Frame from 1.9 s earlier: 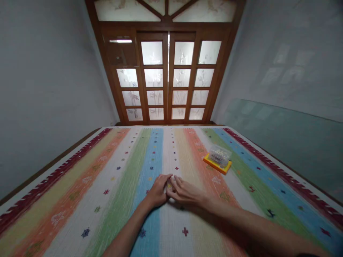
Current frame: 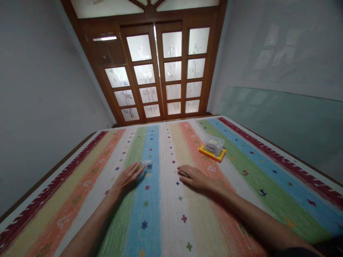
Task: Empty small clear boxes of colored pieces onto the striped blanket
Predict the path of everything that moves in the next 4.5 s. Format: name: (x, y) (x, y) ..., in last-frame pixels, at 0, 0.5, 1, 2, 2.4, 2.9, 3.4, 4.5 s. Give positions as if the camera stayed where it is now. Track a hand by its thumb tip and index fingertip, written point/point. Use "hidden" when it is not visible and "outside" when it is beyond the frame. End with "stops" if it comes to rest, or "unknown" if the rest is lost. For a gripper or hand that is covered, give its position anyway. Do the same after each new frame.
clear plastic box: (144, 165) (101, 180) (97, 185) stops
clear plastic box: (215, 141) (215, 141) (212, 142) (165, 184) (162, 182) (170, 188) (136, 168) (140, 161)
white pieces: hidden hidden hidden hidden hidden (171, 186) (138, 167) hidden
left hand: (138, 174)/(145, 168) (106, 180)/(90, 174) (109, 187)/(97, 188) (165, 189)/(166, 176) (160, 188)/(165, 176) (166, 192)/(164, 170) (136, 174)/(132, 163) (131, 172)/(139, 162)
right hand: (180, 178)/(177, 177) (202, 150)/(200, 144) (212, 145)/(214, 140) (169, 190)/(170, 183) (165, 186)/(160, 181) (171, 165)/(170, 167) (172, 166)/(174, 173) (171, 173)/(173, 178)

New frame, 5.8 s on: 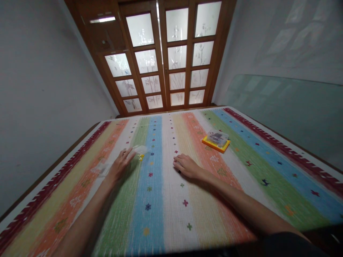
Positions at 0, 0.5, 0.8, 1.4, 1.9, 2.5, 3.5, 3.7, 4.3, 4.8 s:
clear plastic box: (138, 151) (129, 148) (123, 154) (120, 155) (119, 155) stops
left hand: (128, 160)/(135, 154) (126, 158)/(125, 149) (125, 158)/(116, 153) (125, 161)/(122, 161) (122, 161)/(121, 161) (121, 161)/(121, 160) (124, 162)/(124, 156) (144, 158)/(139, 149) (145, 155)/(147, 154) (146, 160)/(144, 150)
right hand: (174, 163)/(174, 166) (174, 164)/(175, 167) (174, 164)/(175, 167) (174, 164)/(175, 167) (174, 165)/(175, 167) (174, 165)/(175, 167) (174, 166)/(175, 167) (176, 168)/(175, 167) (209, 145)/(205, 144) (210, 136)/(212, 130)

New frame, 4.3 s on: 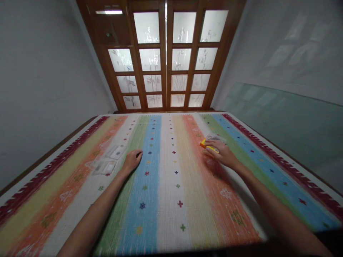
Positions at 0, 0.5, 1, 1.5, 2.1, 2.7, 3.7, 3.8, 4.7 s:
clear plastic box: (217, 140) (215, 140) (174, 170) (165, 177) (162, 174) (163, 172) (165, 170) (156, 165) (134, 148)
dark brown pieces: hidden hidden (175, 170) (166, 177) (162, 175) (164, 172) (165, 172) (156, 166) (134, 152)
left hand: (142, 153)/(144, 153) (143, 158)/(141, 148) (170, 179)/(169, 157) (163, 182)/(170, 166) (162, 177)/(166, 164) (163, 177)/(165, 163) (161, 178)/(160, 157) (154, 172)/(152, 153) (128, 157)/(135, 147)
right hand: (207, 148)/(203, 147) (208, 140)/(211, 134) (177, 177)/(172, 162) (167, 183)/(160, 180) (166, 177)/(159, 176) (165, 177)/(161, 175) (170, 147)/(169, 147) (172, 147)/(170, 148) (171, 165)/(169, 166)

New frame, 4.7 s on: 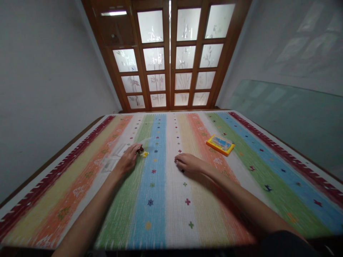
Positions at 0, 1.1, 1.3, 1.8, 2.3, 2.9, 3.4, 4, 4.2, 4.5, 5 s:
clear plastic box: (140, 146) (136, 138) (142, 137) (136, 133) (140, 137) (139, 138) stops
clear plastic box: (221, 142) (221, 142) (221, 142) (221, 142) (221, 142) (221, 142) (221, 142) (221, 142) (221, 142) (218, 141) (212, 143)
dark brown pieces: (140, 150) (144, 153) (144, 153) (144, 153) (144, 153) (144, 153) (144, 153) (144, 156) (145, 155) hidden hidden
blue pieces: (221, 143) (221, 143) (221, 143) (221, 143) (221, 143) (221, 143) (221, 143) (221, 143) (219, 143) (217, 143) (213, 144)
left hand: (135, 155)/(142, 146) (138, 141)/(133, 132) (144, 143)/(143, 135) (136, 146)/(135, 139) (141, 139)/(137, 138) (137, 144)/(138, 147) (150, 158)/(147, 146) (151, 161)/(150, 151) (152, 159)/(151, 149) (151, 154)/(154, 152) (154, 154)/(154, 150)
right hand: (177, 163)/(175, 165) (179, 166)/(176, 166) (182, 170)/(176, 168) (180, 167)/(177, 169) (180, 168)/(176, 168) (180, 167)/(177, 168) (180, 168)/(177, 168) (188, 163)/(184, 163) (201, 146)/(197, 143) (211, 144)/(210, 138) (207, 144)/(205, 140)

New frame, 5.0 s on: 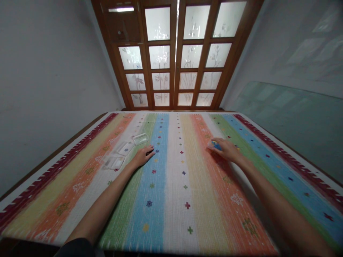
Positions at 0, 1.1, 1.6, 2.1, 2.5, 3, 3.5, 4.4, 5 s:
clear plastic box: (215, 146) (179, 166) (177, 167) (157, 164) (138, 145) (143, 148) (143, 149) (162, 139) (160, 132)
blue pieces: (217, 146) (181, 166) (179, 168) (157, 166) (138, 147) (143, 151) (146, 152) stops
left hand: (155, 153)/(155, 150) (179, 174)/(179, 156) (175, 173)/(172, 152) (152, 170)/(153, 154) (135, 154)/(134, 142) (137, 155)/(143, 148) (133, 157)/(142, 152) (163, 142)/(160, 139) (154, 139)/(155, 141)
right hand: (210, 147)/(209, 142) (182, 173)/(176, 162) (180, 165)/(174, 156) (167, 148)/(163, 149) (167, 162)/(164, 159) (167, 166)/(163, 163) (167, 167)/(163, 165) (191, 164)/(186, 163) (218, 149)/(216, 144)

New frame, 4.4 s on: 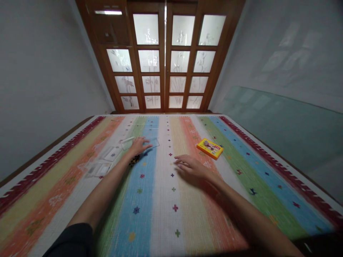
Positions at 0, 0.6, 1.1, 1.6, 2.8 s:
clear plastic box: (151, 143) (149, 135) stops
yellow cardboard box: (210, 148) (207, 147) (207, 147) hidden (195, 155)
left hand: (152, 146)/(150, 142) (143, 143)/(144, 145) (140, 161)/(134, 152) (138, 154)/(140, 153) (140, 156)/(143, 154)
right hand: (179, 166)/(175, 166) (205, 150)/(204, 146) (205, 152)/(204, 146) unknown

